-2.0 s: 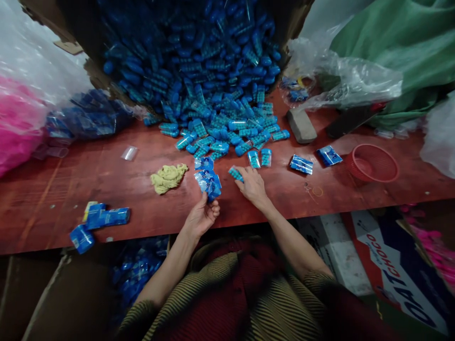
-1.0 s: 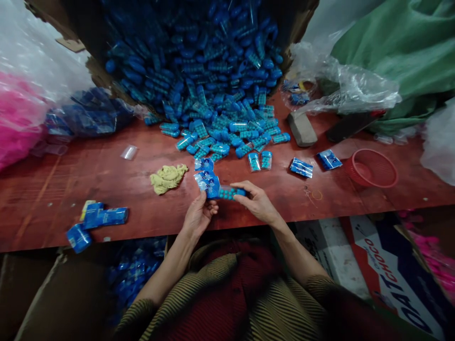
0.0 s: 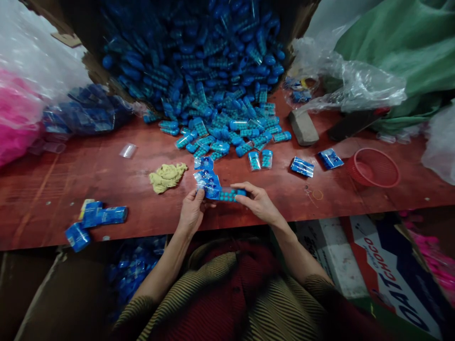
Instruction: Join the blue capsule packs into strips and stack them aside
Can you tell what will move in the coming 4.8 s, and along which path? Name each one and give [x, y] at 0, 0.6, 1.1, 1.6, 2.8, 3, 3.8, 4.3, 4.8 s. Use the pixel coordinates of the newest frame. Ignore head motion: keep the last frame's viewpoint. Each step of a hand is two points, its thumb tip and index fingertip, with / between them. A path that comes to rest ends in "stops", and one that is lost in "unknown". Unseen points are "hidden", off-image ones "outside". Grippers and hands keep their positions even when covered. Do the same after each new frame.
blue capsule bottle: [232, 195] [231, 195] [230, 196] [227, 195] [219, 201] [220, 204] [225, 200] [223, 199] [219, 199]
blue label sleeve: [212, 192] [211, 191] [210, 190] [215, 191] [217, 198] [218, 202] [224, 198] [220, 198] [216, 197]
left hand: [207, 188]/[206, 191] [206, 188]/[205, 190] [204, 185]/[203, 188] [213, 190]/[211, 190] [217, 192]/[219, 191] [218, 197]/[223, 194] [224, 195]/[230, 196] [224, 196]/[229, 193] [222, 200]/[226, 195]
right hand: [235, 197]/[229, 186] [234, 197]/[229, 187] [233, 199]/[227, 189] [229, 200]/[223, 189] [218, 210]/[223, 182] [219, 223]/[221, 178] [229, 211]/[225, 180] [228, 204]/[224, 184] [223, 208]/[218, 186]

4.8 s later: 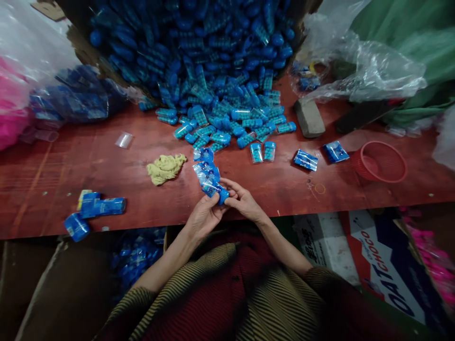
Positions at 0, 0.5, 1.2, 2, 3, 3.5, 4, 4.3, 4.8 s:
blue capsule bottle: [219, 192] [128, 193] stops
blue label sleeve: [216, 190] [128, 193] stops
blue label sleeve: hidden hidden hidden [202, 170] [200, 172] [200, 176] [211, 176] [216, 176] [217, 180]
left hand: [222, 192]/[226, 188] [121, 210]/[145, 194] [176, 167]/[167, 158] [181, 176]/[174, 166] [203, 170]/[201, 174] [201, 177]/[199, 179] [213, 175]/[209, 176] [217, 172]/[213, 175] [212, 174]/[214, 180]
right hand: [223, 201]/[218, 178] [215, 196]/[209, 184] [198, 169]/[196, 164] [211, 173]/[208, 169] [205, 166]/[207, 170] [212, 164]/[213, 159] [213, 168]/[213, 175] [217, 168]/[222, 177] [220, 169]/[221, 183]

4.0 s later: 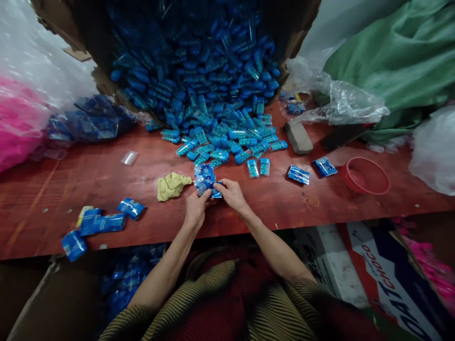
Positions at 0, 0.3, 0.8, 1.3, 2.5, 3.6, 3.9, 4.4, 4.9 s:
blue capsule bottle: [253, 169] [253, 169] [253, 169] [244, 172] [243, 174] [250, 188] [250, 188] [245, 188] [240, 200]
blue label sleeve: [211, 190] [216, 190] [217, 195] [216, 197] [218, 200] [222, 201] [222, 202] [218, 201] [217, 200]
left hand: [213, 190]/[210, 191] [218, 187]/[213, 190] [213, 189]/[215, 194] [211, 192]/[214, 202] [208, 198]/[213, 204] [219, 200]/[218, 204] [218, 197]/[217, 205] [210, 197]/[214, 203] [209, 195]/[214, 200]
right hand: [214, 183]/[214, 189] [217, 182]/[222, 192] [221, 184]/[221, 197] [244, 174]/[245, 172] [237, 178]/[238, 171] [225, 201]/[222, 183] [224, 201]/[224, 179] [246, 194]/[241, 184] [238, 208]/[232, 197]

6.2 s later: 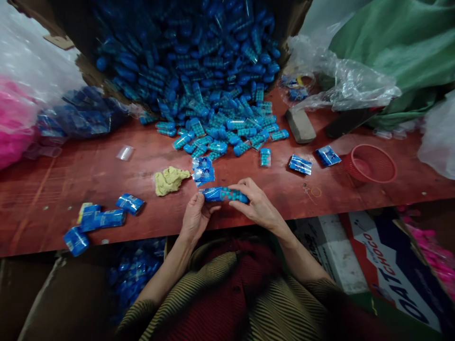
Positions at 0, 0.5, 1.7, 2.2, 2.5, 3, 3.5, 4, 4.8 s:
blue capsule bottle: [234, 195] [230, 197] [222, 196] [220, 197] [220, 197] [221, 198] [212, 196] [144, 191] [144, 191]
blue label sleeve: [213, 194] [215, 194] [219, 195] [218, 196] [219, 196] [219, 197] [211, 196] [144, 191] [144, 191]
left hand: [205, 192]/[208, 191] [208, 191]/[208, 191] [222, 194]/[226, 192] [224, 196]/[227, 190] [225, 197]/[229, 189] [227, 199]/[231, 191] [212, 193]/[222, 192] [160, 192]/[162, 187] [177, 171]/[173, 164]
right hand: [231, 201]/[226, 190] [226, 202]/[223, 190] [225, 206]/[219, 183] [228, 206]/[221, 179] [227, 211]/[222, 179] [228, 211]/[221, 180] [227, 209]/[219, 184] [187, 184]/[183, 172] [206, 176]/[205, 174]

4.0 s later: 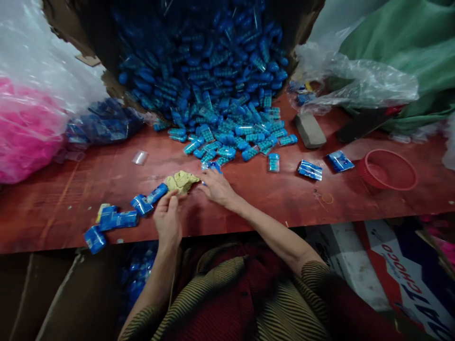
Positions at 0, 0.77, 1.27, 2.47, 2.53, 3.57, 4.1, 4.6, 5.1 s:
blue capsule bottle: [274, 163] [274, 163] [274, 163] [274, 163] [274, 163] [274, 163] [274, 163] [274, 163] [255, 169]
blue label sleeve: hidden [209, 181] [209, 182] [212, 186] [211, 187] [213, 189] [227, 186] [222, 191] [225, 196]
left hand: [171, 195]/[173, 190] [186, 175]/[183, 168] [202, 185]/[194, 177] [209, 192]/[201, 187] [211, 192]/[206, 188] [216, 189]/[213, 190] [227, 184]/[225, 184] [218, 186]/[219, 195] [218, 191]/[222, 199]
right hand: [196, 188]/[192, 176] [214, 180]/[213, 178] [213, 181]/[211, 181] [221, 187]/[218, 185] [220, 188]/[217, 185] [219, 183]/[219, 184] [231, 180]/[234, 189] [253, 167]/[254, 163] [250, 173]/[253, 160]

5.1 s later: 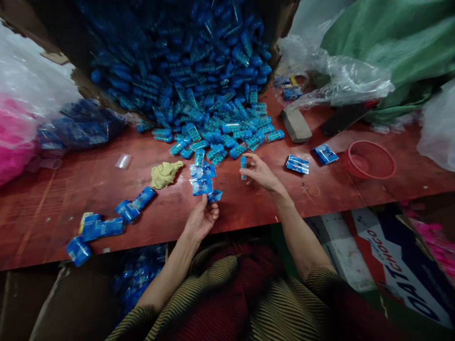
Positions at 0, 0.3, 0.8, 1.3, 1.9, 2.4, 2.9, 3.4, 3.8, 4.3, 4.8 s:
blue capsule bottle: [244, 168] [233, 184] [232, 185] [228, 193] [219, 202] [217, 203] [218, 206] [220, 203] [221, 203] [219, 203] [199, 203]
blue label sleeve: [215, 196] [217, 195] [215, 194] [215, 196] [214, 198] [215, 200] [216, 203] [219, 201] [219, 202] [216, 202] [198, 202]
left hand: [207, 192]/[212, 199] [208, 192]/[213, 200] [208, 194]/[212, 200] [208, 194]/[209, 198] [206, 190]/[204, 192] [214, 198]/[216, 191] [216, 205]/[224, 200] [219, 200]/[225, 195] [222, 200]/[226, 193] [223, 202]/[228, 200] [196, 197]/[205, 196]
right hand: [239, 172]/[241, 158] [232, 184]/[238, 174] [227, 191]/[233, 173] [225, 199]/[228, 185] [224, 205]/[216, 191] [218, 214]/[220, 186] [222, 224]/[213, 187] [223, 219]/[214, 186] [226, 213]/[217, 186] [225, 214]/[217, 189] [217, 216]/[208, 193]

